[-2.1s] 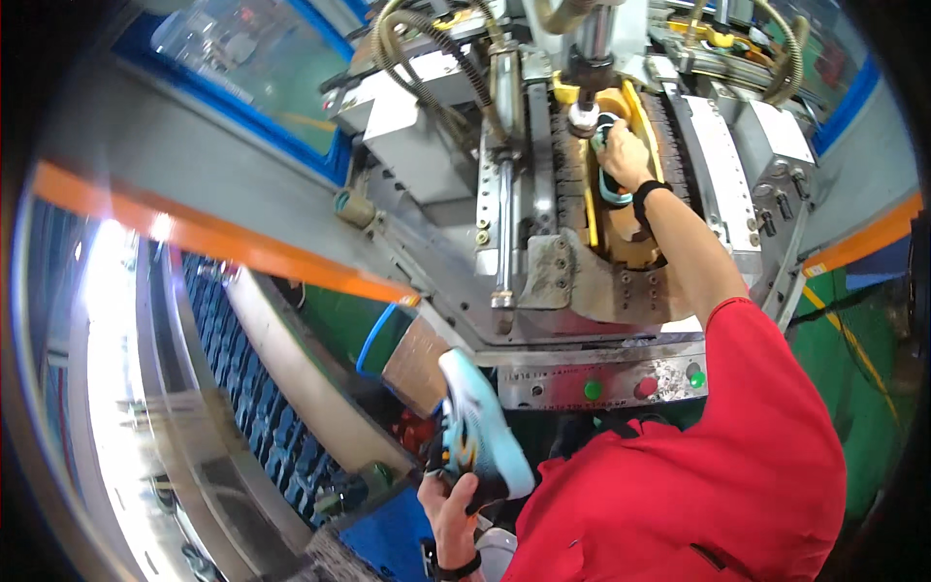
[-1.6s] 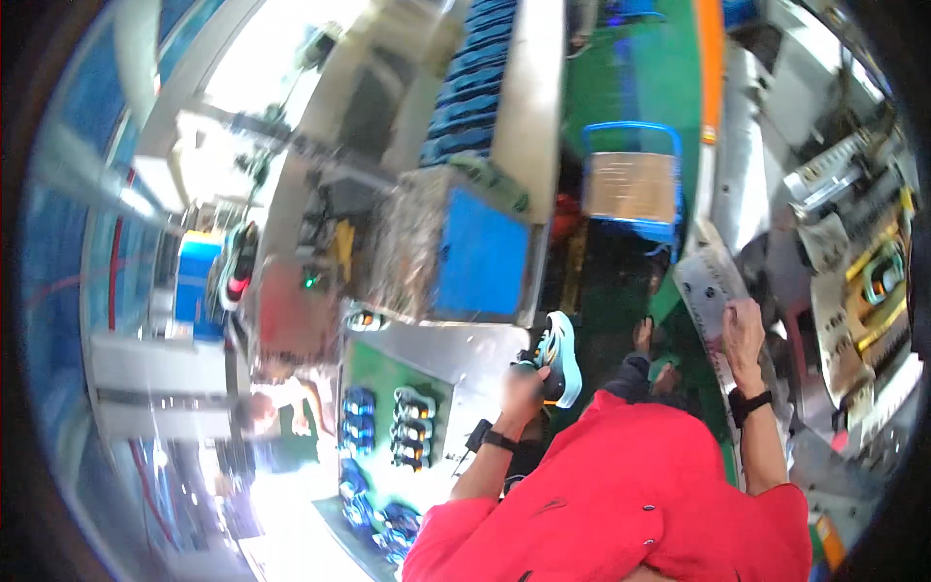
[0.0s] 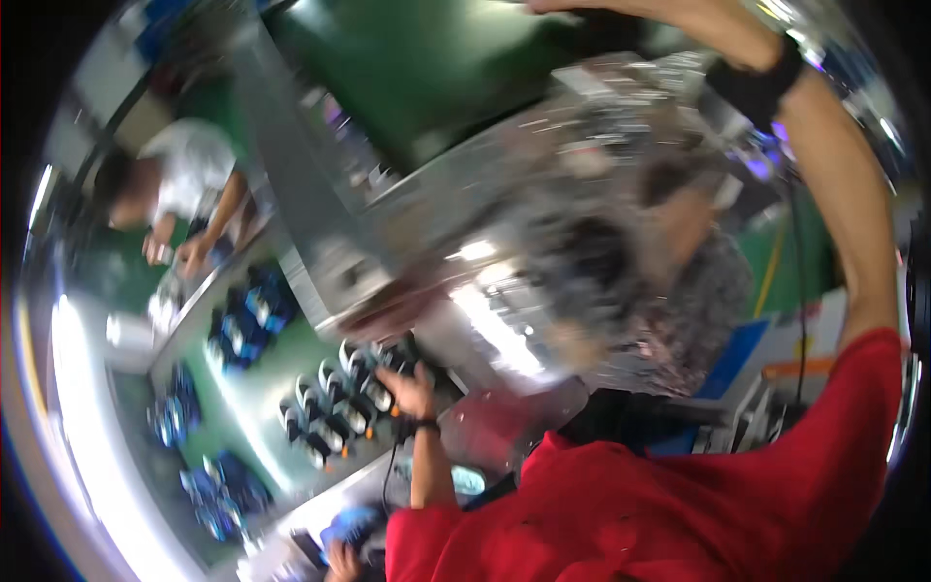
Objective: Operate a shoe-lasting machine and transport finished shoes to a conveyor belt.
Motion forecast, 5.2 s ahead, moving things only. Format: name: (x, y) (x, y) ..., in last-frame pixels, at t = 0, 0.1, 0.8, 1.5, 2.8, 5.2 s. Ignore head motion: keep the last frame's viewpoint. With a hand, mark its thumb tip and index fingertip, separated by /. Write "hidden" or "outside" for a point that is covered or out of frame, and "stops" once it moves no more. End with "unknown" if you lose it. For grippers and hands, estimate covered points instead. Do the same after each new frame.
black and mint sneaker: (393, 356) (419, 331) hidden hidden hidden (410, 335)
black and mint sneaker: hidden hidden (808, 438) outside (763, 539) hidden
black and mint sneaker: hidden hidden hidden (747, 573) (739, 466) (434, 317)
left hand: (438, 344)/(403, 341) (437, 348)/(401, 344) (809, 421)/(807, 428) (733, 573)/(738, 558) (724, 485)/(732, 467) (846, 368)/(849, 345)
right hand: outside outside (837, 480)/(838, 453) outside (755, 532)/(761, 533) (822, 419)/(843, 400)

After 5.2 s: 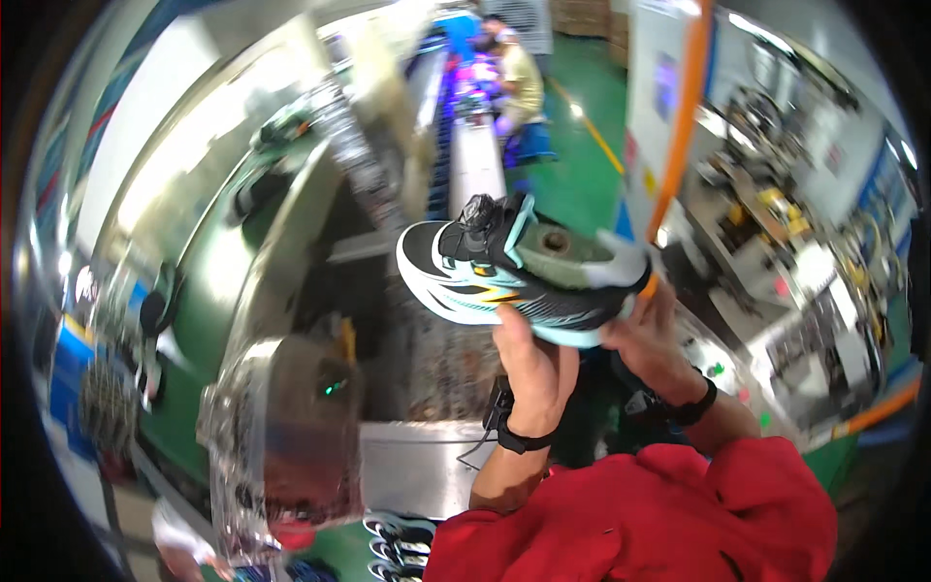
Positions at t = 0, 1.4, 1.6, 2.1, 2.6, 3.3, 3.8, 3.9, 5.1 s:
black and mint sneaker: (524, 274) (855, 394) (846, 329) (792, 294) (801, 298) hidden hidden hidden hidden
black and mint sneaker: hidden (795, 298) (801, 308) (688, 323) (666, 407) (428, 527) (324, 513) (320, 511) hidden
left hand: (496, 309)/(514, 256) (797, 311)/(787, 295) (799, 308)/(797, 304) (693, 346)/(677, 327) (670, 423)/(660, 417) (435, 534)/(434, 532) (325, 513)/(327, 521) (322, 514)/(322, 523) (444, 474)/(446, 459)
right hand: (583, 322)/(589, 268) (863, 398)/(872, 394) (857, 322)/(863, 323) (794, 282)/(806, 284) (703, 368)/(703, 365) (423, 212)/(403, 202) (281, 159)/(250, 167) (277, 162)/(247, 169) (234, 168)/(230, 126)

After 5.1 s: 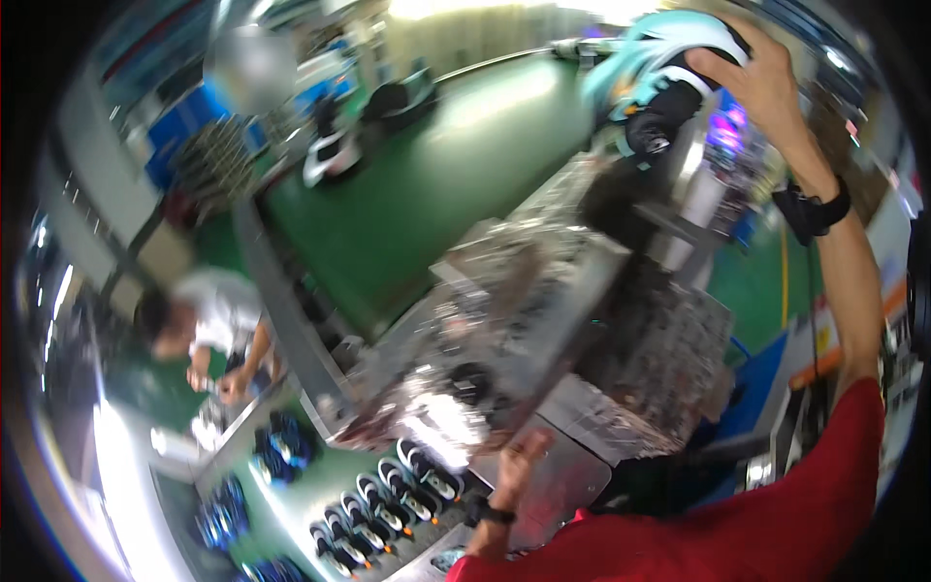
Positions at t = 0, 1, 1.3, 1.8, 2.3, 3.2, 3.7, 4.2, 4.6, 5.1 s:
black and mint sneaker: (666, 80) hidden hidden hidden (852, 487) (857, 485) (857, 485) (857, 485) (857, 485) hidden
black and mint sneaker: hidden hidden (846, 498) (859, 496) (836, 446) (638, 546) (526, 479) (543, 475) (562, 462) (417, 447)
left hand: (530, 443)/(536, 430) (830, 537)/(831, 521) (833, 505)/(834, 479) (833, 496)/(830, 494) (791, 457)/(783, 443) (577, 532)/(571, 532) (491, 482)/(482, 475) (527, 486)/(502, 473) (533, 481)/(508, 475) (434, 431)/(430, 431)

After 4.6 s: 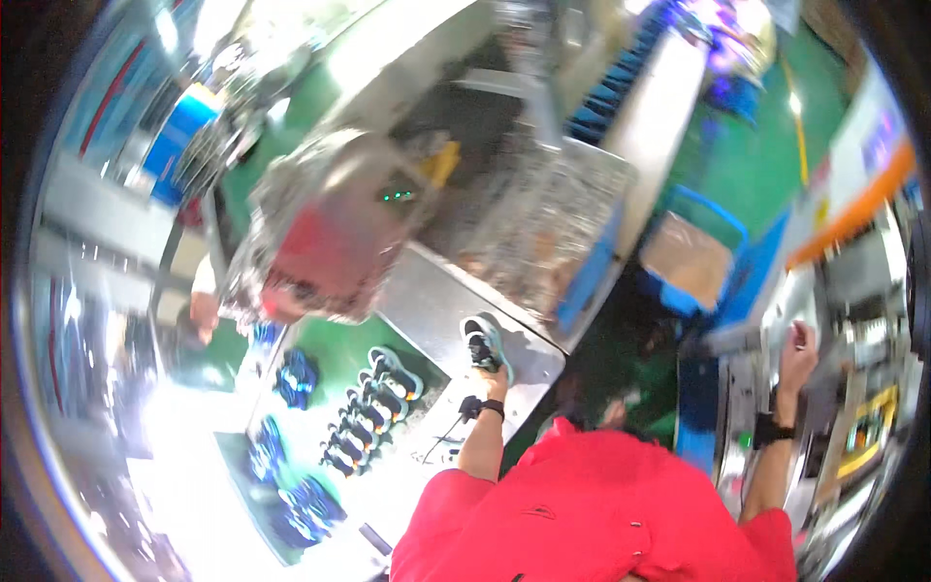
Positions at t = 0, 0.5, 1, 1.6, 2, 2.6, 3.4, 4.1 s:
black and mint sneaker: (486, 346) (394, 334) (339, 307) (343, 314) stops
black and mint sneaker: hidden hidden (232, 136) (224, 132) outside (816, 484) (829, 542) (854, 413)
black and mint sneaker: hidden hidden hidden hidden hidden hidden (856, 427) (786, 377)
left hand: (493, 372)/(471, 368) (388, 332)/(388, 334) (343, 314)/(328, 318) (442, 360)/(437, 353) (496, 346)/(514, 249) (812, 477)/(821, 439) (845, 426)/(844, 415) (733, 389)/(729, 367)
right hand: (787, 323)/(790, 318) (312, 51)/(272, 59) (237, 121)/(212, 141) (234, 125)/(210, 120) (460, 92)/outside (803, 500)/(821, 491) unknown

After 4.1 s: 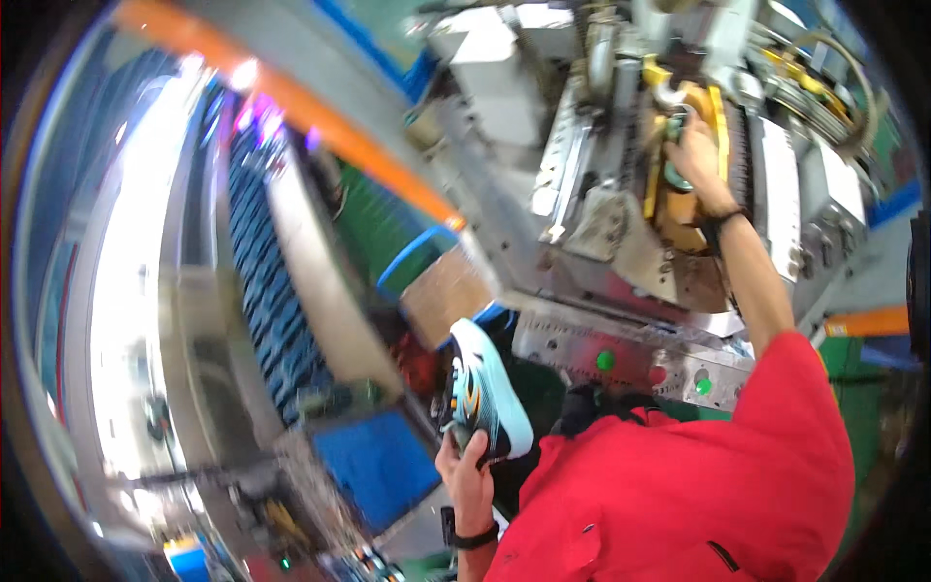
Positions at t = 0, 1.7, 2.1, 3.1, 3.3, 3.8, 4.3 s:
black and mint sneaker: (483, 396) outside stops
black and mint sneaker: hidden hidden (216, 547) (378, 530) (480, 509) (833, 323) (844, 235)
black and mint sneaker: hidden hidden hidden hidden hidden (762, 180) (697, 162)
left hand: (480, 434)/(467, 418) (404, 573)/(408, 581) (407, 573)/outside (393, 479)/(428, 451) (490, 438)/(496, 399) (772, 221)/(741, 190) (693, 158)/(688, 157)
right hand: (672, 147)/(688, 125) (237, 578)/outside (225, 553)/(208, 546) (431, 479)/(421, 425) (539, 474)/(552, 401) (822, 341)/(839, 315) (854, 246)/(867, 230)

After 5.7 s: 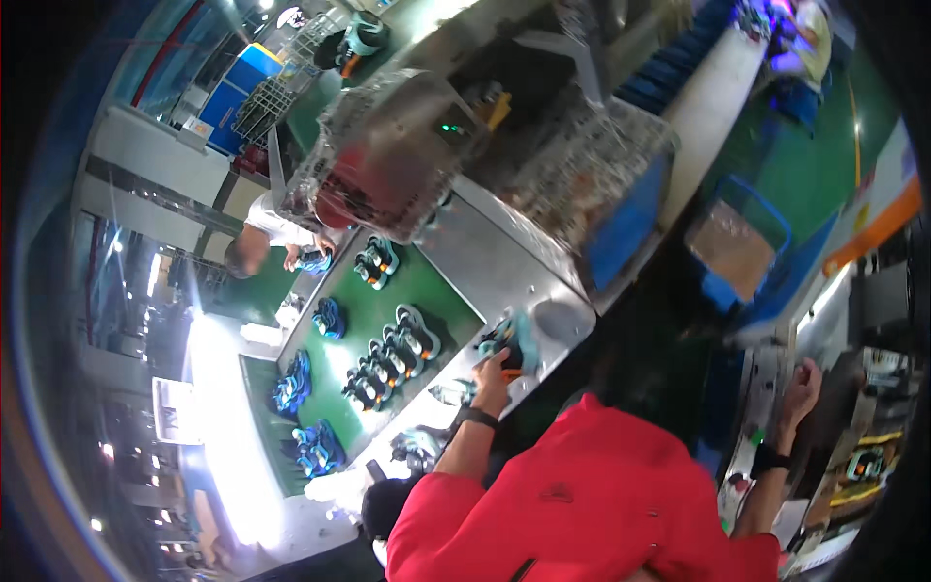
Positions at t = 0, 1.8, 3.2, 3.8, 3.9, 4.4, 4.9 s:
black and mint sneaker: (508, 345) hidden hidden hidden hidden (425, 320) (425, 320)
black and mint sneaker: hidden (756, 228) hidden (855, 463) (863, 457) (861, 463) hidden
black and mint sneaker: hidden hidden (842, 497) (781, 355) (750, 349) (621, 366) (459, 316)
left hand: (506, 349)/(504, 347) (729, 243)/(738, 228) (845, 493)/(844, 488) (766, 364)/(768, 339) (733, 363)/(732, 338) (610, 372)/(612, 365) (458, 319)/(449, 320)
right hand: (801, 368)/(806, 360) (767, 311)/(804, 289) unknown

